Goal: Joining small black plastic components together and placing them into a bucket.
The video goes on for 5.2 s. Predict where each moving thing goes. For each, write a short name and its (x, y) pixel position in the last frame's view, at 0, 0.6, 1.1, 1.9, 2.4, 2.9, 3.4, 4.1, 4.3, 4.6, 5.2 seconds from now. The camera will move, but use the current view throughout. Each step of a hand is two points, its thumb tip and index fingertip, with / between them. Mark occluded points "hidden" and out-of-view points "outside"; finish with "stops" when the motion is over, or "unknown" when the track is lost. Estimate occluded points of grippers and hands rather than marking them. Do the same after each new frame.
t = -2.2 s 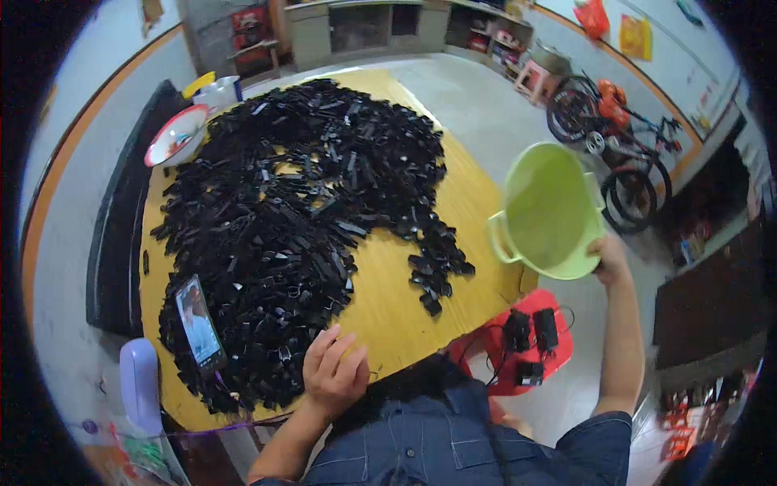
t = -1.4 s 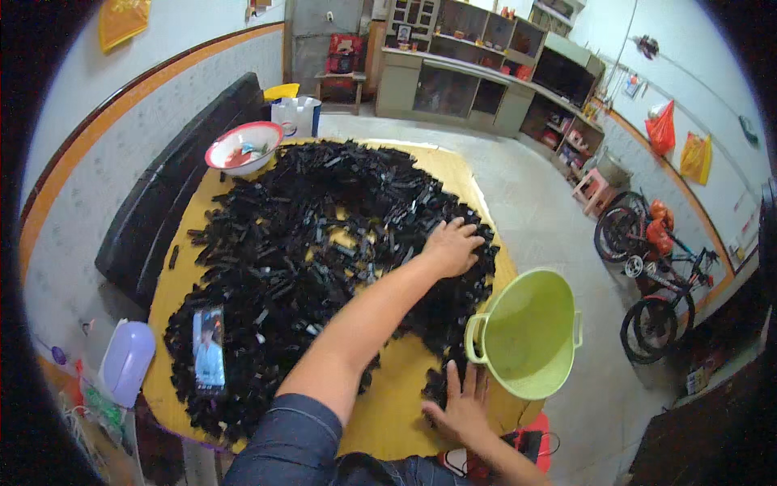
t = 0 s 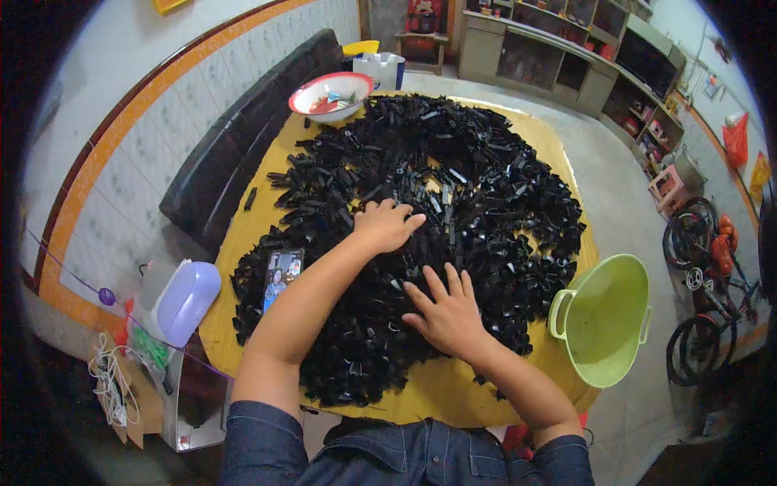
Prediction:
bunch of black plastic clips: hidden hidden hidden hidden (481, 406) (407, 439) (441, 430) (487, 414) (470, 411) (448, 406) (456, 416)
small black plastic cap: hidden hidden hidden hidden hidden hidden hidden hidden (404, 386) (426, 401) hidden
left hand: (421, 219)/(406, 207) (458, 279)/(446, 252) (469, 308)/(462, 278) (456, 250)/(451, 260) (377, 288)/(478, 286) (382, 333)/(478, 327) (366, 340)/(454, 327) (389, 400)/(393, 394) (401, 398)/(405, 392) (422, 408)/(429, 395) (425, 424)/(443, 409)
right hand: (409, 316)/(410, 284) (437, 364)/(443, 336) (446, 382)/(451, 359) (490, 360)/(490, 351) (468, 413)/(473, 389) (410, 443)/(420, 431) (429, 460)/(428, 445) (487, 419)/(485, 407) (474, 414)/(469, 404) (455, 412)/(452, 401) (453, 422)/(455, 413)

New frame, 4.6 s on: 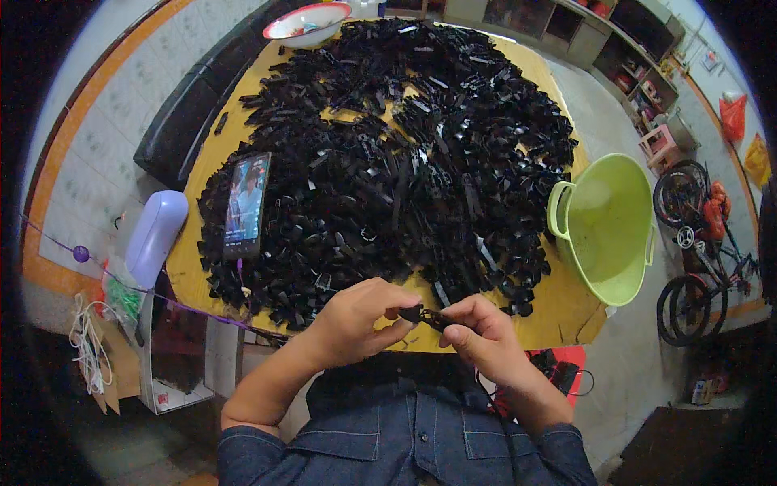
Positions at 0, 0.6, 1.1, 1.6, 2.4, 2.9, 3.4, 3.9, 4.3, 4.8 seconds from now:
bunch of black plastic clips: (437, 321) (448, 337) hidden hidden (473, 346) (466, 357) (469, 334) (473, 312) (462, 306) (448, 299)
small black plastic cap: hidden hidden hidden hidden hidden hidden hidden hidden (371, 302) (394, 323)
left hand: (406, 324)/(413, 303) (410, 347)/(431, 321) (402, 335)/(442, 297) (364, 309)/(369, 299) (393, 329)/(392, 317) (402, 343)/(410, 316) (422, 335)/(443, 291) (431, 339)/(429, 335) (377, 311)/(376, 294) (392, 327)/(395, 298)
right hand: (446, 329)/(442, 315) (444, 343)/(445, 333) (409, 381)/(409, 365) (467, 309)/(462, 301) (467, 343)/(460, 321) (463, 354)/(451, 342) (426, 386)/(420, 377) (486, 302)/(474, 288) (446, 293)/(438, 284) (455, 301)/(434, 275)

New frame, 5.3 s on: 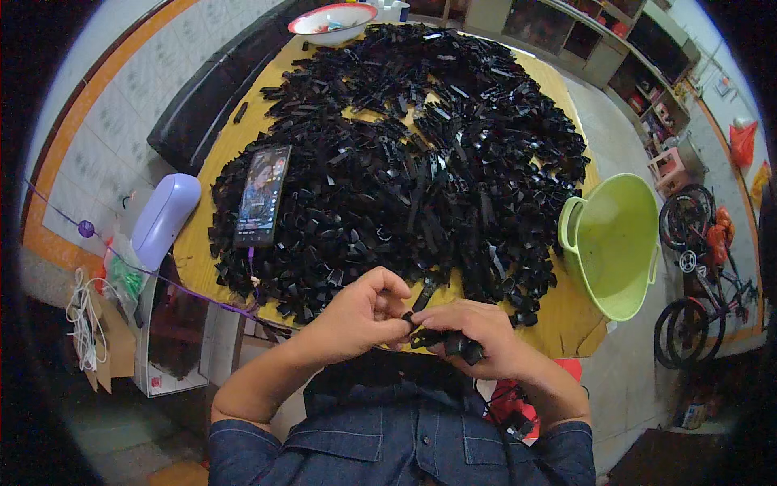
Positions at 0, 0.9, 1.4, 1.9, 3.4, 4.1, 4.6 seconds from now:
bunch of black plastic clips: (463, 347) hidden hidden (465, 338) (472, 365) (553, 294) (592, 249)
left hand: (410, 328)/(405, 300) (418, 330)/(427, 302) (454, 355)/(478, 307) (421, 315)/(422, 305) (416, 347)/(417, 323) (431, 314)/(456, 292) (430, 289)/(422, 280)
right hand: (442, 355)/(424, 322) (455, 358)/(442, 332) (444, 391)/(435, 371) (457, 343)/(456, 321) (465, 363)/(458, 328) (454, 378)/(446, 354) (585, 256)/(600, 243)

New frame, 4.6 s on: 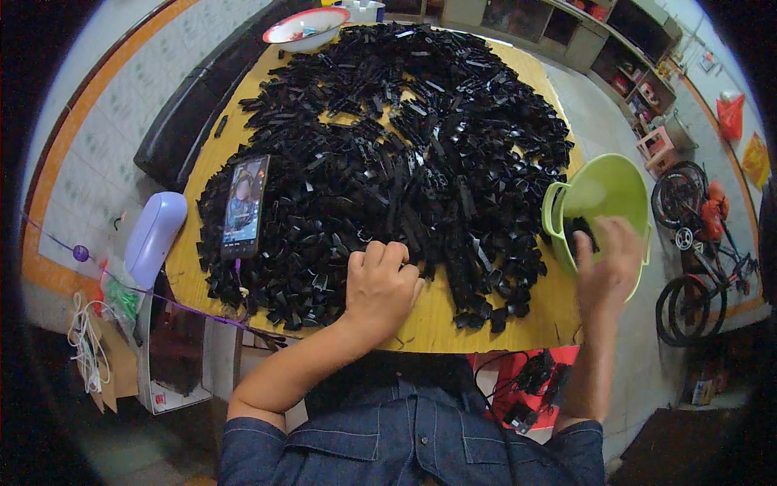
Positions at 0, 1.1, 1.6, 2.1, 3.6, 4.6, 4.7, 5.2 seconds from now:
bunch of black plastic clips: hidden (440, 325) (442, 330) hidden (473, 350) (457, 346) (474, 337) (502, 337)
left hand: (419, 286)/(410, 278) (407, 330)/(409, 292) (410, 336)/(416, 298) (428, 350)/(443, 295) (397, 335)/(383, 327) (437, 322)/(434, 284) (433, 319)/(430, 284) (407, 362)/(412, 336)
right hand: (574, 242)/(589, 227) (455, 327)/(453, 321) (452, 333)/(453, 326) (415, 382)/(416, 364) (452, 341)/(445, 312) (453, 355)/(448, 325) (462, 348)/(463, 319) (483, 342)/(494, 322)

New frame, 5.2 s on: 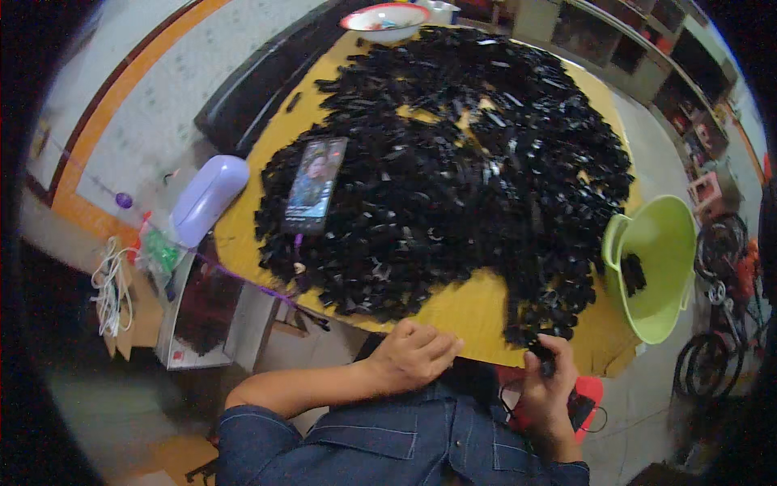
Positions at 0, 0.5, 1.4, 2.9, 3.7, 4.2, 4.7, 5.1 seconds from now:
bunch of black plastic clips: (543, 355) (531, 348) (521, 346) (502, 349) hidden hidden hidden (539, 331)
left hand: (447, 364)/(458, 339) (450, 361)/(462, 349) (232, 234)/(229, 232) (461, 302)/(464, 297) (490, 340)/(504, 314) (516, 333)/(530, 332) (494, 337)/(495, 329) (487, 291)/(485, 283)
right hand: (523, 356)/(538, 339) (515, 352)/(527, 334) (509, 347)/(522, 331) (492, 351)/(499, 316) (470, 385)/(465, 358) (481, 388)/(482, 372) (527, 307)/(539, 292) (515, 331)/(526, 315)

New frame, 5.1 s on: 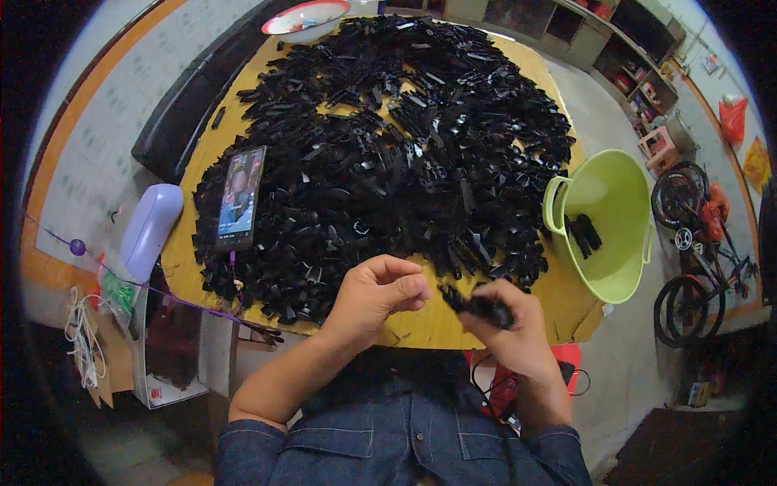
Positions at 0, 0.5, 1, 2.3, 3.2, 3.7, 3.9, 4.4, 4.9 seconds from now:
bunch of black plastic clips: (488, 311) (487, 328) (481, 324) hidden (590, 247) stops
black plastic strip: hidden hidden hidden hidden hidden hidden hidden (467, 257) (484, 289)
left hand: (421, 280)/(419, 272) (420, 314)/(426, 302) (423, 317)/(426, 308) (467, 337)/(478, 304) (459, 333)/(472, 318) (409, 304)/(419, 296) (415, 296)/(419, 292) (422, 305)/(411, 304) (424, 341)/(436, 329)
right hand: (461, 316)/(469, 298) (463, 348)/(467, 331) (461, 349)/(464, 335) (448, 386)/(442, 359) (518, 272)/(520, 261) (473, 251)/(481, 227) (482, 247)/(483, 221) (478, 277)/(473, 261) (496, 297)/(492, 276)

